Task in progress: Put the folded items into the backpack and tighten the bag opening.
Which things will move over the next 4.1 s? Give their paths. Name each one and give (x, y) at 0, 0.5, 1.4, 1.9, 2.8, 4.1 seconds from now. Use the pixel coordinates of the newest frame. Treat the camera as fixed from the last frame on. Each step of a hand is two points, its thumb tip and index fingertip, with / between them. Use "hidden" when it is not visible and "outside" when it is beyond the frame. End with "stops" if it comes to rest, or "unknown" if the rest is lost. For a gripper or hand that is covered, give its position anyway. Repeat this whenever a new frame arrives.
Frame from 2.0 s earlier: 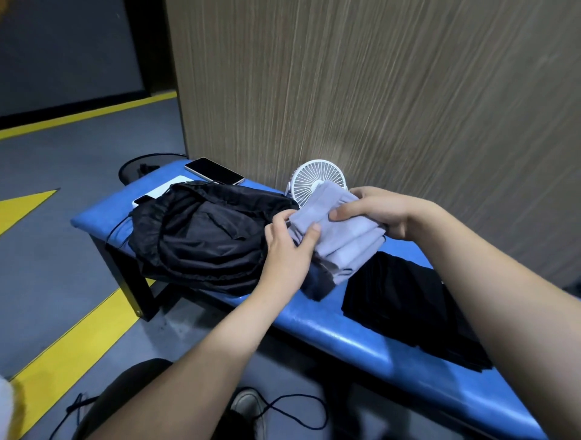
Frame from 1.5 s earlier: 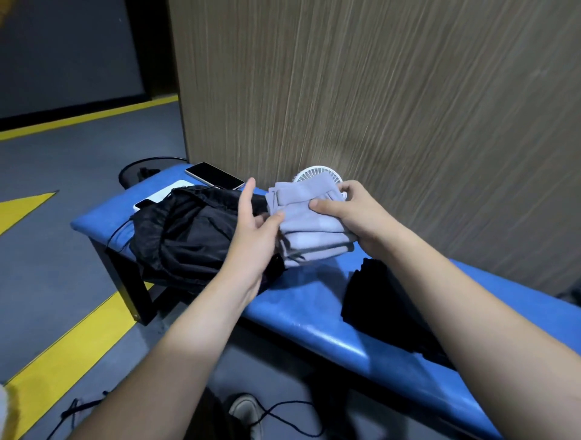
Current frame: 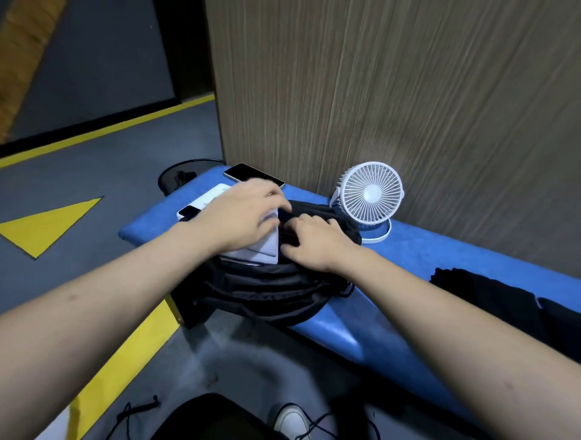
folded lavender cloth stack: (257, 240) (230, 232) (215, 230) stops
larger folded black cloth stack: (486, 299) (486, 299) (486, 299) (486, 299) (483, 334) (452, 343)
black drawstring bag: (268, 277) (276, 268) (275, 271) stops
left hand: (276, 218)/(286, 204) (260, 251)/(251, 260) (269, 256)/(274, 249) (358, 266)/(355, 258) (471, 322)/(439, 291) (399, 307)/(397, 270)
right hand: (279, 243)/(288, 228) (289, 278)/(293, 236) (287, 258)/(294, 243) (376, 272)/(377, 241) (488, 347)/(468, 305) (477, 347)/(469, 295)

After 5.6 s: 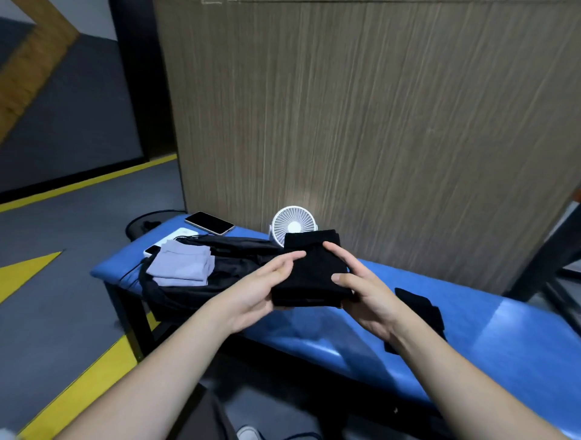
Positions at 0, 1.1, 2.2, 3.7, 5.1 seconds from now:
folded lavender cloth stack: (182, 262) (182, 262) (182, 262) (182, 262) (197, 267)
larger folded black cloth stack: (310, 269) (233, 255) (237, 264) (229, 255) (238, 269)
black drawstring bag: (213, 279) (213, 279) (233, 291) (243, 292) (232, 296)
left hand: (294, 261)/(308, 254) (222, 255)/(231, 251) (252, 280)/(241, 257) (254, 282)/(247, 288) (206, 264)/(205, 248)
right hand: (329, 281)/(320, 247) (245, 264)/(238, 248) (260, 292)/(267, 272) (292, 291)/(310, 296) (261, 294)/(258, 266)

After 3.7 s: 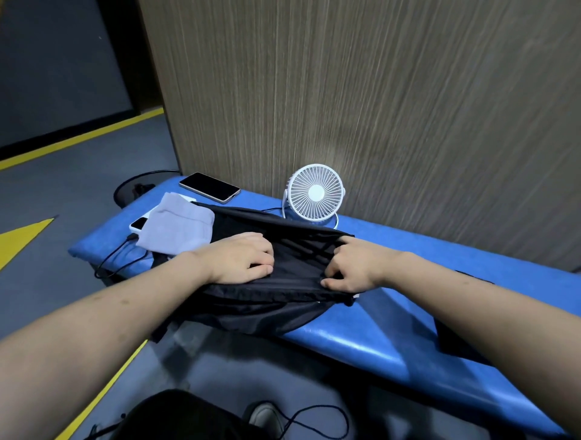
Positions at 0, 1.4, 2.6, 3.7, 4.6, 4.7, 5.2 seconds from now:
folded lavender cloth stack: (177, 226) (198, 247) (182, 239) stops
larger folded black cloth stack: (238, 231) (249, 249) (249, 249) hidden hidden hidden hidden
smaller folded black cloth stack: (465, 327) (465, 327) (496, 327) (261, 229) (239, 247) stops
black drawstring bag: (259, 281) (245, 286) (246, 286) (246, 286) (239, 286) stops
left hand: (272, 267)/(263, 272) (208, 243)/(206, 222) (507, 317)/(449, 294) (259, 197)/(248, 186) (134, 225)/(141, 223) (132, 241)/(137, 242) (145, 247)/(151, 255)
right hand: (321, 278)/(343, 283) (281, 282)/(276, 244) (483, 331)/(467, 284) (260, 215)/(265, 192) (311, 240)/(312, 225) (319, 247)/(322, 233) (318, 262)/(318, 235)

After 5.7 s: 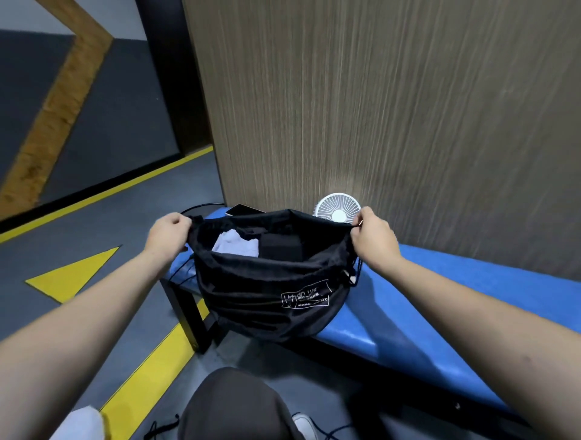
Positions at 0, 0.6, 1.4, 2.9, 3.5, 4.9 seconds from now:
black drawstring bag: (272, 281) (361, 268) (437, 306) (397, 301) (388, 301) (388, 307)
left hand: (184, 221)/(187, 232) (261, 166)/(270, 175) (570, 261)/(531, 190) (514, 316)/(494, 285) (492, 294)/(511, 299) (493, 282)/(468, 278)
right hand: (363, 229)/(356, 225) (509, 186)/(496, 181) (562, 237)/(564, 240) outside outside (514, 282)/(522, 295)

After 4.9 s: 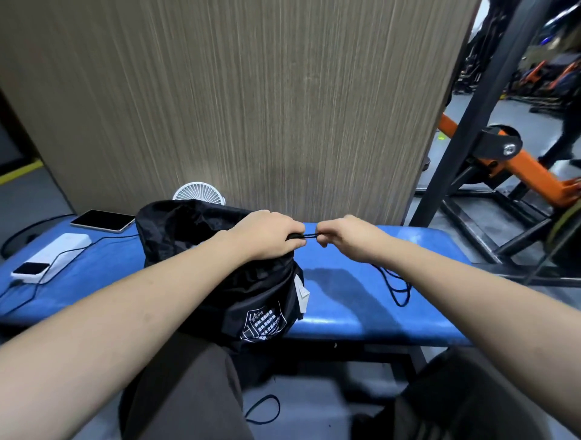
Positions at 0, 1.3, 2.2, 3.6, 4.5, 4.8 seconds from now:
black drawstring bag: (227, 281) (229, 277) (227, 279) (226, 285) (220, 296) (219, 298)
left hand: (305, 238)/(289, 240) (295, 221)/(286, 224) (274, 224)/(259, 230) (275, 231)/(266, 224) (194, 296)/(182, 243) (196, 290)/(187, 250)
right hand: (321, 235)/(326, 244) (288, 237)/(294, 240) (371, 221)/(372, 229) (291, 225)/(295, 229) (231, 289)/(234, 233) (224, 289)/(231, 245)

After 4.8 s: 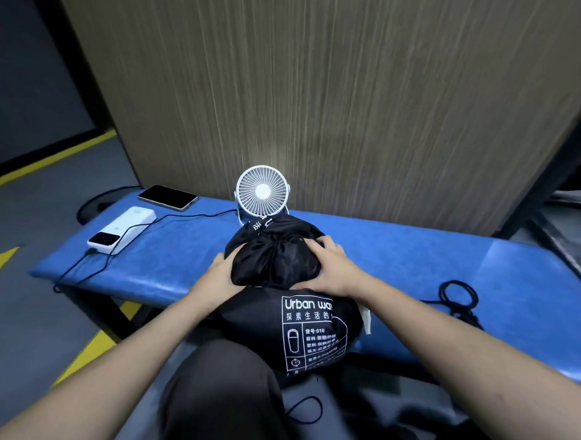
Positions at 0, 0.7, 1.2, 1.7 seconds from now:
black drawstring bag: (283, 298) (433, 286) outside (567, 323)
left hand: (261, 285)/(253, 240) (424, 254)/(413, 213) outside/(556, 230) (541, 293)/(525, 267)
right hand: (290, 289)/(298, 239) (458, 257)/(462, 225) outside outside

